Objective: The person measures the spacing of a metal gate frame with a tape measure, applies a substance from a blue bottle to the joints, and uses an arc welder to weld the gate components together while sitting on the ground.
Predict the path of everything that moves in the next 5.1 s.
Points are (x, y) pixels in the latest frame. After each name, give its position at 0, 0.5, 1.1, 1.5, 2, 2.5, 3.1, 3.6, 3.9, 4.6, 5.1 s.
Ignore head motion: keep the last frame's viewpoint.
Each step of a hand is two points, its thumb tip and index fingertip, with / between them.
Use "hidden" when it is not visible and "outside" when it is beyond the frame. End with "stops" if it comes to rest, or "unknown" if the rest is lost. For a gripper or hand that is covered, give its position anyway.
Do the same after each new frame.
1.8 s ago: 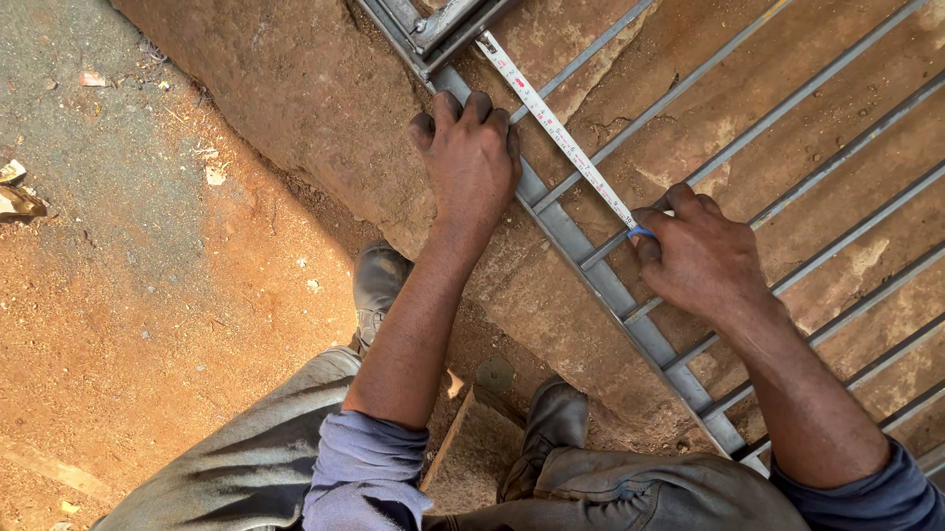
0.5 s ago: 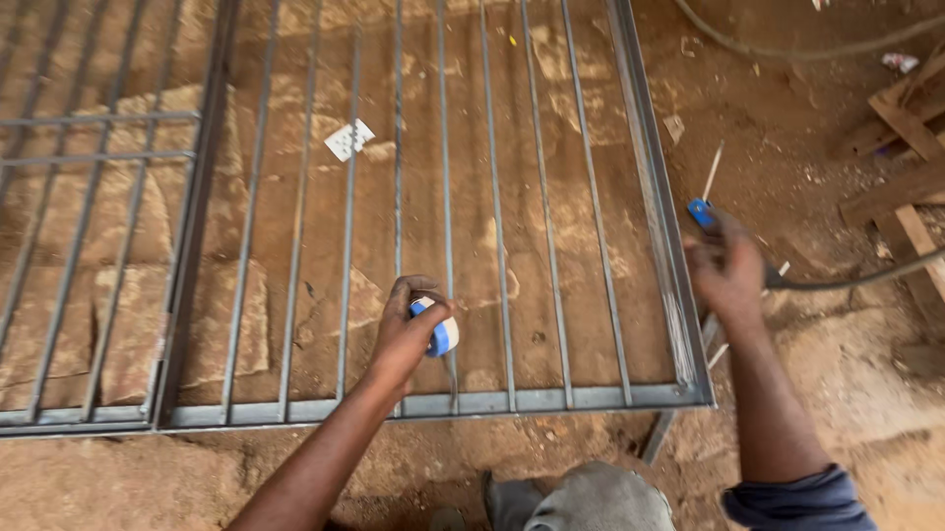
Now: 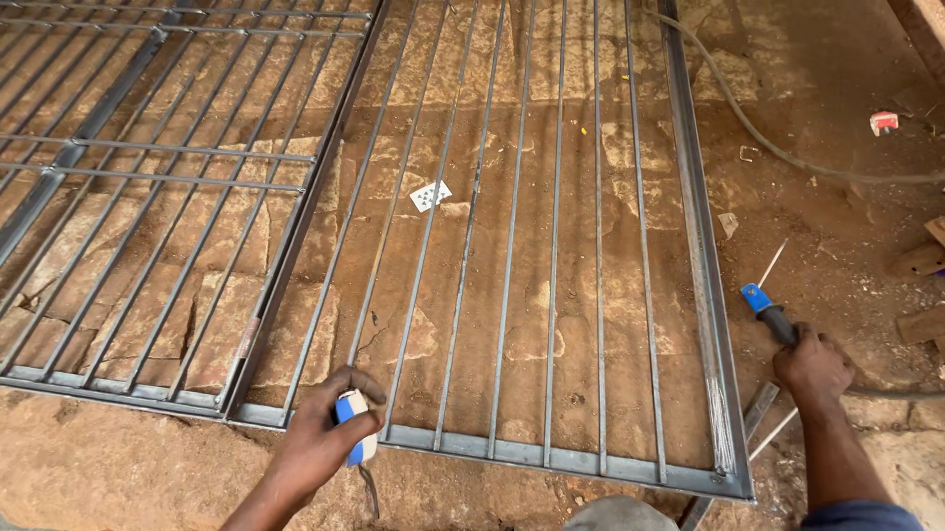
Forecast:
blue and white tape measure: (356, 426) (364, 419) (408, 397) (419, 413) (425, 419) (376, 425) outside outside outside outside outside
blue and black electrode holder: (771, 316) (664, 372) hidden hidden hidden outside outside outside outside outside outside
left hand: (379, 421)/(379, 404) (385, 436)/(377, 410) (428, 405)/(419, 388) (438, 424)/(429, 395) (440, 431)/(442, 384) (396, 441)/(414, 395) outside outside outside outside outside
right hand: (785, 345)/(794, 322) (677, 414)/(679, 367) (867, 307)/(876, 271) (778, 342)/(784, 302) (807, 493)/(810, 435) outside outside outside outside outside outside

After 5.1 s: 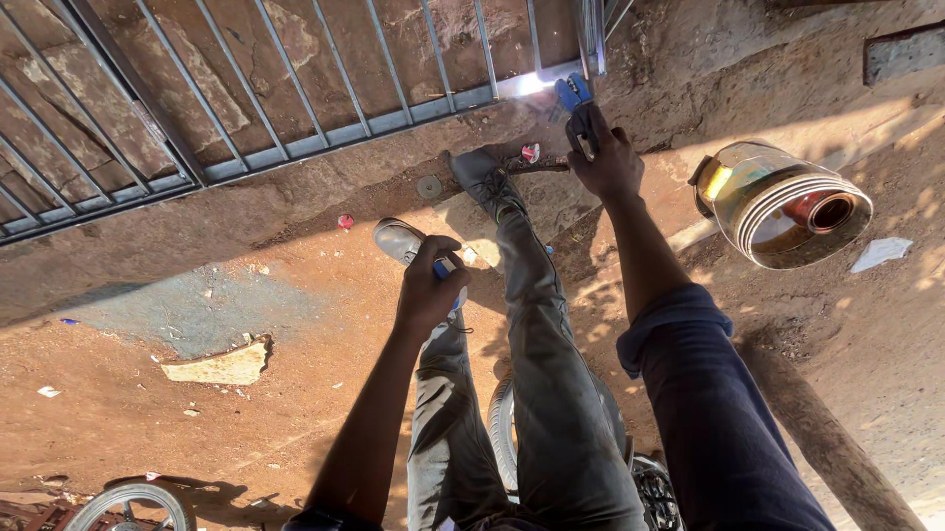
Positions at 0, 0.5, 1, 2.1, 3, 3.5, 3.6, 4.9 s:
blue and white tape measure: (447, 270) (445, 269) (444, 271) (444, 273) (428, 280) (425, 274) (423, 269) (429, 259)
blue and black electrode holder: (582, 114) (583, 116) (590, 112) (587, 117) (582, 109) (583, 108) (584, 109) (548, 117)
left hand: (465, 274)/(456, 248) (465, 273)/(456, 248) (465, 276)/(456, 251) (465, 278)/(456, 255) (446, 274)/(432, 258) (443, 266)/(424, 250) (444, 261)/(423, 247) (446, 264)/(437, 247)
right hand: (573, 158)/(596, 100) (577, 162)/(600, 106) (583, 154)/(601, 101) (577, 158)/(603, 108) (572, 151)/(597, 98) (576, 153)/(595, 96) (578, 151)/(597, 95) (548, 158)/(560, 103)

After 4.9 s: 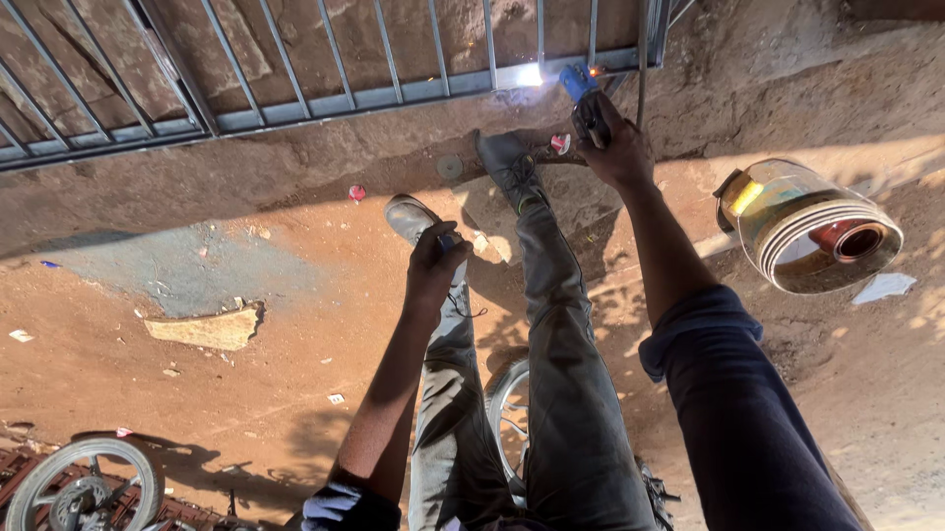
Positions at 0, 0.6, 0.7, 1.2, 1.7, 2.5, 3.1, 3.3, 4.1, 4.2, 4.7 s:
blue and white tape measure: (449, 243) (443, 251) (439, 252) (439, 250) (441, 253) (441, 258) (441, 271) (430, 296) (363, 360) (358, 374) (434, 271)
blue and black electrode holder: (586, 105) (586, 108) (586, 106) (591, 101) (594, 102) (591, 88) (588, 93) (596, 95) (590, 103) (585, 115) (638, 115)
left hand: (466, 250)/(458, 231) (459, 258)/(452, 240) (456, 257)/(449, 239) (452, 258)/(447, 240) (452, 260)/(447, 242) (452, 264)/(447, 246) (456, 276)/(450, 258) (446, 300)/(440, 282) (374, 363)/(368, 346) (366, 362)/(361, 342) (448, 265)/(436, 242)
right hand: (581, 149)/(601, 91) (582, 152)/(597, 91) (583, 148)/(597, 90) (589, 146)/(608, 90) (593, 142)/(609, 92) (587, 132)/(603, 75) (583, 137)/(600, 79) (585, 134)/(599, 83) (580, 144)/(612, 87) (576, 150)/(607, 95) (633, 156)/(649, 109)

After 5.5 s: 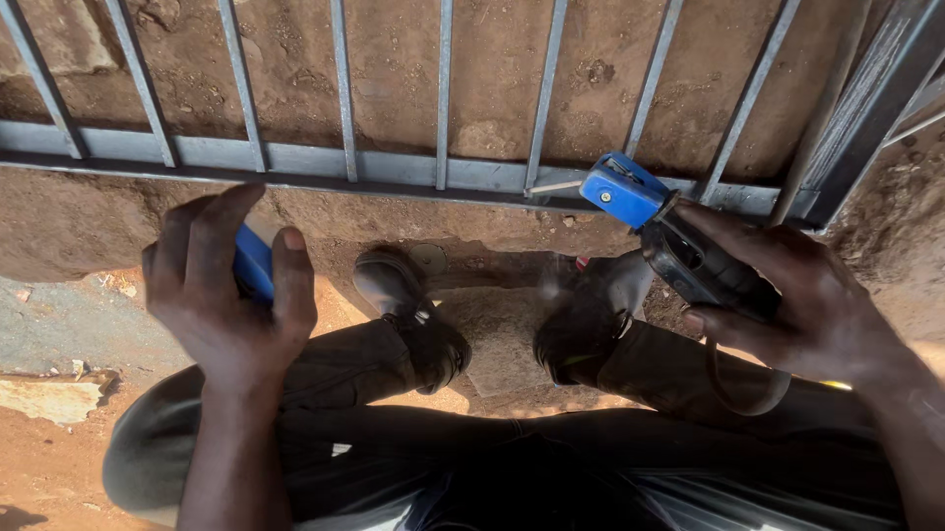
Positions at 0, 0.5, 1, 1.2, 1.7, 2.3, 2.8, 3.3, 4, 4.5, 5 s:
blue and white tape measure: (254, 263) (305, 300) (322, 297) (323, 299) (327, 304) (328, 305) (333, 302) (337, 301) (327, 295) stops
blue and black electrode holder: (676, 239) (637, 214) (625, 211) (629, 212) (632, 208) (638, 203) (636, 199) (641, 198) (553, 217) (545, 218) (548, 209)
left hand: (288, 224)/(252, 189) (340, 271)/(308, 226) (351, 279)/(325, 232) (350, 281)/(323, 234) (354, 283)/(328, 237) (355, 283)/(329, 239) (361, 280)/(337, 235) (365, 282)/(341, 237) (352, 276)/(325, 234) stops
right hand: (697, 325)/(686, 216) (670, 297)/(633, 189) (649, 287)/(618, 183) (653, 289)/(625, 191) (654, 278)/(628, 181) (660, 263)/(640, 177) (666, 254)/(644, 180) (673, 248)/(649, 171) (572, 286)/(543, 190) (571, 290)/(534, 189) (567, 273)/(541, 183)

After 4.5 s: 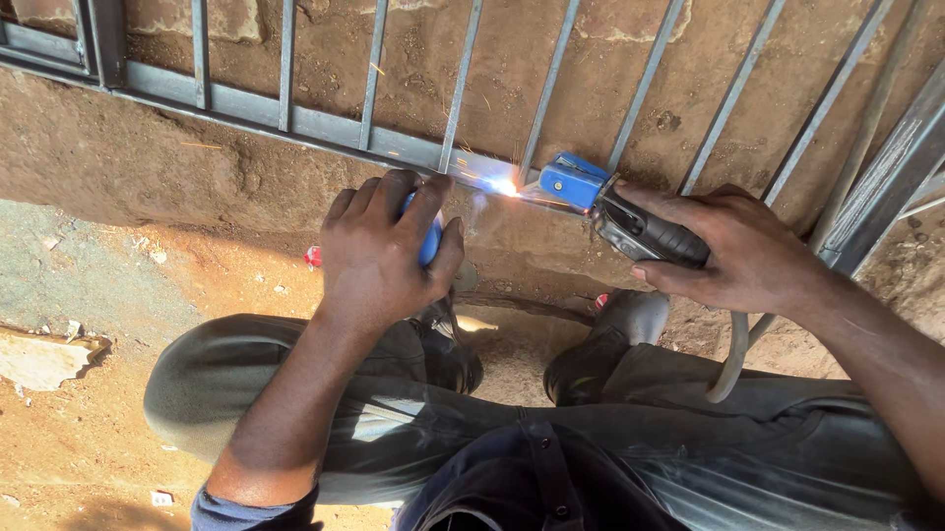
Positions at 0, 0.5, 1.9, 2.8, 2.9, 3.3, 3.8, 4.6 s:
blue and white tape measure: (428, 236) (428, 234) (427, 238) (401, 223) (384, 217) (335, 188) (284, 129) (290, 130)
blue and black electrode holder: (623, 214) (624, 209) (622, 210) (628, 179) (629, 170) (605, 197) (555, 237) (534, 236)
left hand: (451, 226)/(443, 179) (452, 225)/(443, 176) (452, 227)/(443, 181) (425, 209)/(411, 163) (408, 202)/(394, 156) (359, 166)/(336, 123) (302, 110)/(271, 71) (311, 106)/(276, 71)
right hand: (635, 284)/(616, 186) (634, 269)/(619, 186) (642, 254)/(627, 192) (649, 238)/(636, 157) (653, 228)/(642, 146) (618, 265)/(632, 175) (567, 299)/(568, 221) (544, 290)/(541, 211)

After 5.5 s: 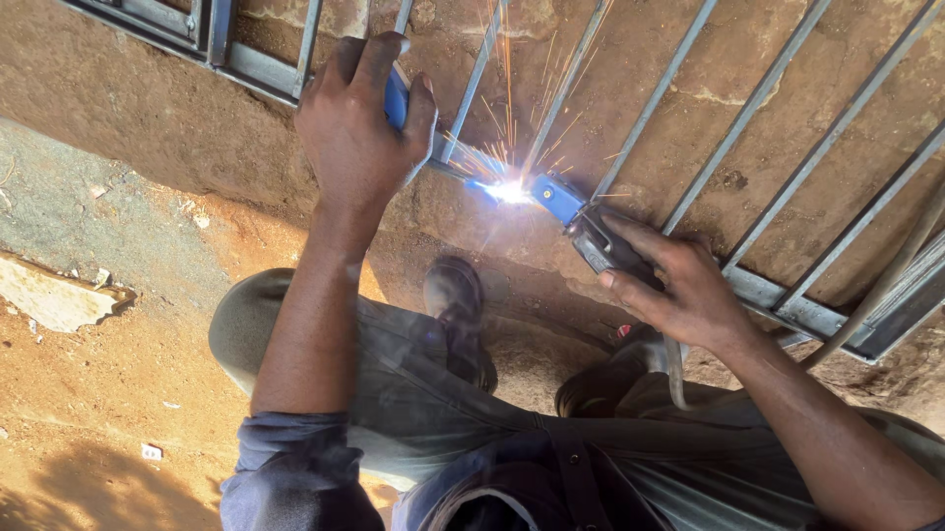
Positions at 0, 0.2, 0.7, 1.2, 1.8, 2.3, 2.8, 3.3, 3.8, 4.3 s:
blue and white tape measure: (396, 96) (397, 97) (399, 94) (394, 94) (386, 91) (358, 66) hidden hidden hidden outside
blue and black electrode holder: (595, 236) (597, 236) (594, 236) (592, 232) (597, 230) (750, 172) (900, 273) outside outside (835, 352)
left hand: (420, 79)/(397, 37) (421, 80)/(398, 37) (424, 78)/(400, 36) (417, 82)/(399, 37) (409, 76)/(388, 30) (379, 51)/(376, 21) (774, 227)/(787, 206) (944, 268)/outside outside outside
right hand: (606, 284)/(606, 220) (605, 280)/(608, 217) (603, 282)/(604, 215) (601, 279)/(604, 216) (610, 277)/(610, 217) (769, 233)/(736, 165) outside/(829, 281) outside outside (924, 361)/(782, 349)

